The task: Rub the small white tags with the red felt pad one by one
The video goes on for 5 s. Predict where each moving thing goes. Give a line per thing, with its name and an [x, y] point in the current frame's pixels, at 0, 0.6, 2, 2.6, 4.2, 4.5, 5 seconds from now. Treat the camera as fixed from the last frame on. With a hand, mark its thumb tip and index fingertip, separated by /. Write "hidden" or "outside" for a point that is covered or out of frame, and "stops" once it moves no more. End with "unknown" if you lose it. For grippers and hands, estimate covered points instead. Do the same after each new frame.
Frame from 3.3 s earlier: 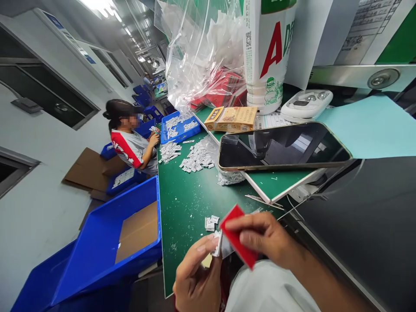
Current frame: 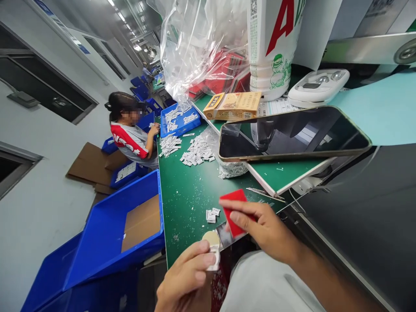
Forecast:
red felt pad: [236, 212] [241, 203] [260, 291] [229, 213] [291, 230] [293, 233] [285, 226]
small white plastic tag: [218, 253] [218, 252] [219, 246] [244, 285] hidden hidden hidden
right hand: [232, 228]/[217, 217] [226, 217]/[219, 203] outside [224, 213]/[216, 209] [285, 218]/[277, 215] [288, 220]/[278, 217] [280, 215]/[272, 213]

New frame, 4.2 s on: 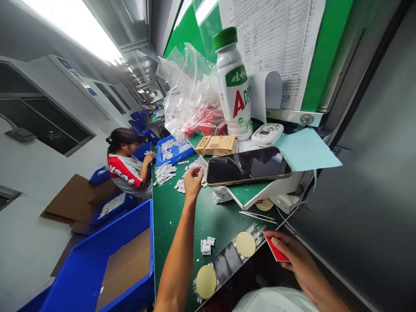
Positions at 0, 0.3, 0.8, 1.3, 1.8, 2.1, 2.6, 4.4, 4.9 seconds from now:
red felt pad: [278, 248] [281, 251] [273, 244] [252, 237] [229, 264] [241, 232] [229, 262] [218, 248] [224, 223]
small white plastic tag: [211, 241] [211, 241] [213, 239] [209, 230] [206, 237] [204, 242] hidden hidden [205, 255]
left hand: [202, 166]/[198, 162] [198, 158]/[195, 156] [216, 242]/[213, 237] [210, 230]/[208, 223] [218, 250]/[218, 248] [207, 246]/[190, 230] [216, 257]/[198, 252] unknown
right hand: [271, 235]/[266, 235] [274, 237]/[267, 237] [267, 233]/[262, 233] [248, 235]/[240, 231] [228, 256]/[215, 252] [236, 228]/[226, 225] [222, 252]/[210, 245] [222, 250]/[207, 239] [223, 240]/[210, 227]

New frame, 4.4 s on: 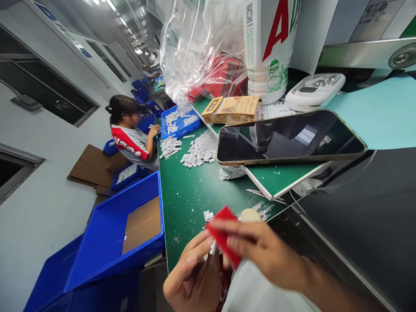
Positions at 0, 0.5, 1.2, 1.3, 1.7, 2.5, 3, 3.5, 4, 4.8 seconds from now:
red felt pad: [227, 236] [234, 208] [241, 247] [249, 286] [235, 233] [241, 206] [243, 216] [233, 223] [221, 231] [236, 233]
small white plastic tag: hidden [211, 247] [212, 243] [217, 248] [217, 244] [224, 251] [216, 256] [211, 246] [210, 248] [204, 252]
right hand: [231, 239]/[213, 224] [233, 227]/[217, 210] [251, 260]/[229, 250] [252, 289]/[225, 283] [244, 250]/[223, 247] [236, 226]/[222, 220] [240, 218]/[226, 210] unknown

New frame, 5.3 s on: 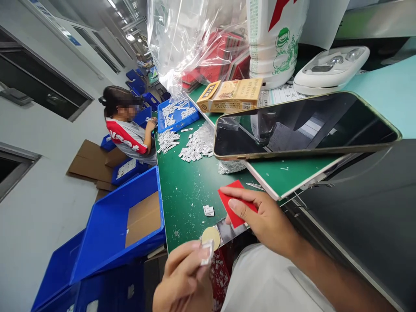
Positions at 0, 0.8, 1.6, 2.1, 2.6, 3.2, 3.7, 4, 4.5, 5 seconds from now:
red felt pad: [237, 204] [244, 191] [227, 202] [237, 220] [226, 213] [233, 212] [227, 241] [240, 187] [267, 208] [267, 208]
small white plastic tag: [207, 252] [219, 267] [219, 246] [213, 243] [207, 240] [205, 249] [211, 229] [218, 238] [193, 133] hidden
left hand: [209, 253]/[196, 285] [214, 265]/[191, 277] [214, 254]/[206, 250] unknown
right hand: [226, 206]/[217, 194] [230, 202]/[221, 191] [221, 212]/[211, 207] [238, 230]/[224, 228] [218, 226]/[210, 211] [233, 217]/[218, 209] [248, 286]/[216, 290] [236, 194]/[228, 189] [265, 209]/[261, 204] [264, 208]/[259, 205]

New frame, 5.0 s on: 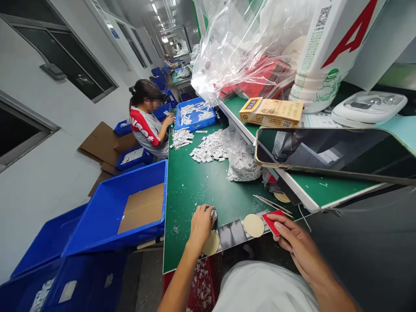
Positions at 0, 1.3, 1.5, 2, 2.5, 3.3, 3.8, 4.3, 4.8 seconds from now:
red felt pad: [276, 223] [268, 223] [267, 221] [242, 244] [242, 238] [233, 248] [261, 221] [250, 254] [239, 234]
small white plastic tag: [213, 214] [217, 211] [224, 219] hidden hidden [218, 268] [204, 241] [217, 265] [216, 255]
left hand: [217, 215]/[215, 209] [223, 211]/[220, 208] [229, 221]/[225, 215] [231, 237]/[210, 223] [228, 242]/[206, 235] [228, 256]/[196, 273] [203, 240]/[200, 225] [217, 255]/[221, 245] [216, 250]/[220, 241]
right hand: [274, 222]/[267, 218] [266, 220]/[258, 218] [265, 221]/[255, 219] [237, 238]/[226, 222] [234, 235]/[225, 217] [230, 242]/[219, 223] [260, 225]/[244, 211] [245, 271]/[226, 264] [237, 254]/[219, 246]

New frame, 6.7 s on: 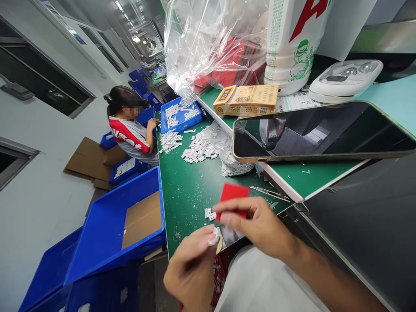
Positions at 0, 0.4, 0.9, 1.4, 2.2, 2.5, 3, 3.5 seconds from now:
red felt pad: [233, 204] [242, 201] [247, 213] [236, 222] [242, 216] [250, 228] [238, 211] [235, 208]
small white plastic tag: [214, 237] [212, 244] [218, 240] [221, 240] [209, 255] [220, 253] [230, 263] [216, 252]
left hand: [218, 246]/[207, 252] [217, 246]/[205, 245] [221, 246]/[210, 241] [223, 245]/[213, 245] [213, 256]/[198, 260] [215, 248]/[217, 245] [224, 256]/[228, 255] [213, 248]/[216, 249]
right hand: [219, 218]/[212, 211] [232, 224]/[223, 202] [243, 248]/[223, 216] [232, 229]/[221, 228] [237, 219]/[225, 217] [250, 229]/[227, 223] [241, 225]/[221, 224] [229, 214]/[214, 210]

